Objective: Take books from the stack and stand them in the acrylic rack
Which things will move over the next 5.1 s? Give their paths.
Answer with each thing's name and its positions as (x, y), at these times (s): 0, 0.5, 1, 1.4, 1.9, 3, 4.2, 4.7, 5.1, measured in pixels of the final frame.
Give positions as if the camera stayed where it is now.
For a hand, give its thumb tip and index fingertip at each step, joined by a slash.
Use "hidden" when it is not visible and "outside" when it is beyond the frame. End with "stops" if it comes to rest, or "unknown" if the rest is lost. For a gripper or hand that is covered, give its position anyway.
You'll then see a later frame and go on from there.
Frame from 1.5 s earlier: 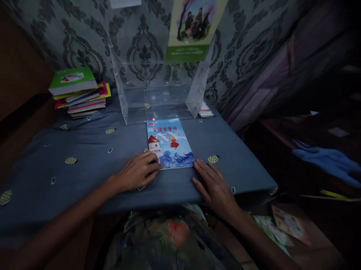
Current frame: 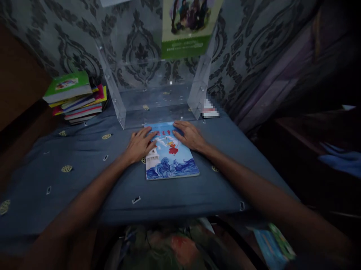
left hand: (155, 141)/(157, 132) (183, 176)/(191, 169) (183, 177)/(196, 174) (183, 178)/(197, 174) (186, 178)/(189, 164) (155, 142)/(151, 132) (155, 142)/(150, 130) (153, 132)/(150, 125) (153, 131)/(153, 131)
right hand: (172, 132)/(171, 125) (173, 131)/(171, 124) (174, 132)/(170, 126) (180, 145)/(175, 136) (179, 144)/(174, 137) (163, 155)/(166, 138) (168, 146)/(172, 131) (169, 150)/(172, 135) (169, 151)/(173, 134)

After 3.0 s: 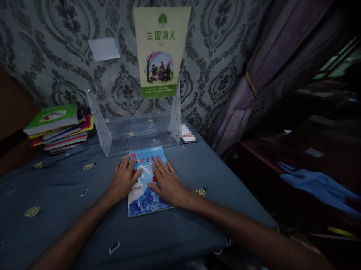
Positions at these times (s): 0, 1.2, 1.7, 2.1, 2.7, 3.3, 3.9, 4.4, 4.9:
blue fairy tale book: (149, 178) (150, 179) (150, 178) (150, 180) (144, 168) (138, 146) (160, 182) (160, 187) (160, 188)
left hand: (139, 170)/(135, 159) (139, 169)/(134, 157) (136, 161)/(134, 153) (135, 160)/(136, 159) (126, 144)/(126, 146) (108, 128)/(113, 132) (148, 200)/(154, 183) (150, 209)/(153, 193) (148, 211)/(153, 192)
right hand: (146, 185)/(149, 165) (151, 174)/(155, 158) (152, 179)/(156, 162) (152, 179)/(156, 161) (155, 168)/(159, 151) (162, 156)/(154, 150) (172, 164)/(164, 164) (144, 178)/(134, 170) (151, 165)/(155, 152)

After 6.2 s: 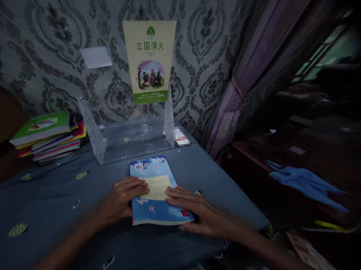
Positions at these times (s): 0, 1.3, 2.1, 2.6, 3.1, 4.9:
blue fairy tale book: (157, 188) (144, 144) (143, 145) (142, 144) (145, 149) (147, 34)
left hand: (146, 207)/(150, 192) (128, 148)/(133, 156) (129, 149)/(134, 155) (127, 148)/(134, 152) (128, 149)/(131, 155) (123, 23)/(130, 32)
right hand: (180, 230)/(166, 199) (160, 147)/(158, 143) (160, 148)/(158, 144) (158, 147)/(157, 144) (161, 148)/(159, 144) (172, 32)/(164, 49)

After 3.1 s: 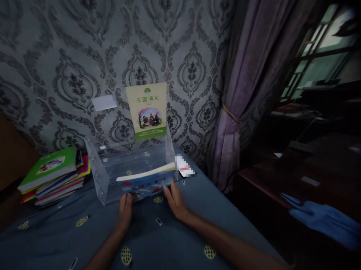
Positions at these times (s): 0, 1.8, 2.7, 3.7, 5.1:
blue fairy tale book: (148, 187) (145, 94) (149, 97) (147, 114) (147, 114)
left hand: (131, 190)/(133, 194) (126, 93)/(132, 93) (133, 93)/(128, 91) unknown
right hand: (164, 186)/(162, 180) (164, 94)/(159, 101) (167, 97)/(162, 104) (163, 109)/(161, 111) (162, 110)/(161, 116)

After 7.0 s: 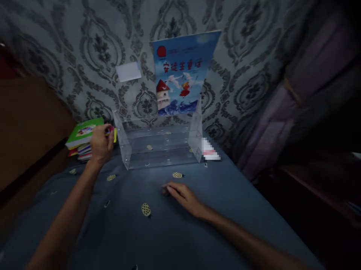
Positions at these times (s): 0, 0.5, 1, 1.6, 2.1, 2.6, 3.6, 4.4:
bright green book: (85, 132) (85, 132) (85, 133) (85, 133) (84, 138) (85, 139) (94, 182) (104, 199)
left hand: (111, 131)/(111, 126) (95, 137)/(89, 132) (89, 146)/(87, 138) (89, 142)/(87, 136) (88, 149)/(91, 135) (93, 152)/(91, 138) (89, 203)/(100, 181) (95, 140)/(92, 133)

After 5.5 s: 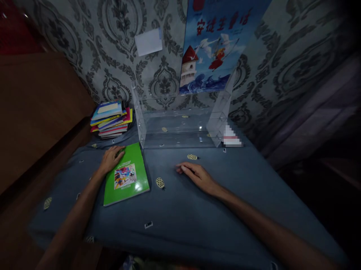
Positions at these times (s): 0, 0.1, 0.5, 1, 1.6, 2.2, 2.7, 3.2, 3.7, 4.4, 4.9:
bright green book: (126, 173) (126, 177) (148, 200) (178, 211) (175, 212) (174, 211) (173, 200) (173, 179) stops
left hand: (123, 152)/(125, 148) (123, 154)/(125, 150) (146, 167)/(149, 163) (137, 161)/(140, 153) (102, 152)/(102, 151) (156, 205)/(163, 189) (161, 191)/(165, 179) (164, 167)/(165, 162) (166, 168)/(166, 163) (174, 162)/(175, 154) (186, 159)/(192, 152)
right hand: (180, 167)/(174, 169) (181, 167)/(175, 169) (181, 167)/(174, 165) (188, 161)/(182, 159) (211, 162)/(206, 157) (203, 200)/(200, 200) (203, 187)/(200, 190) (197, 165)/(194, 167) (196, 166)/(196, 167) (192, 163)/(191, 160) (190, 161)/(187, 156)

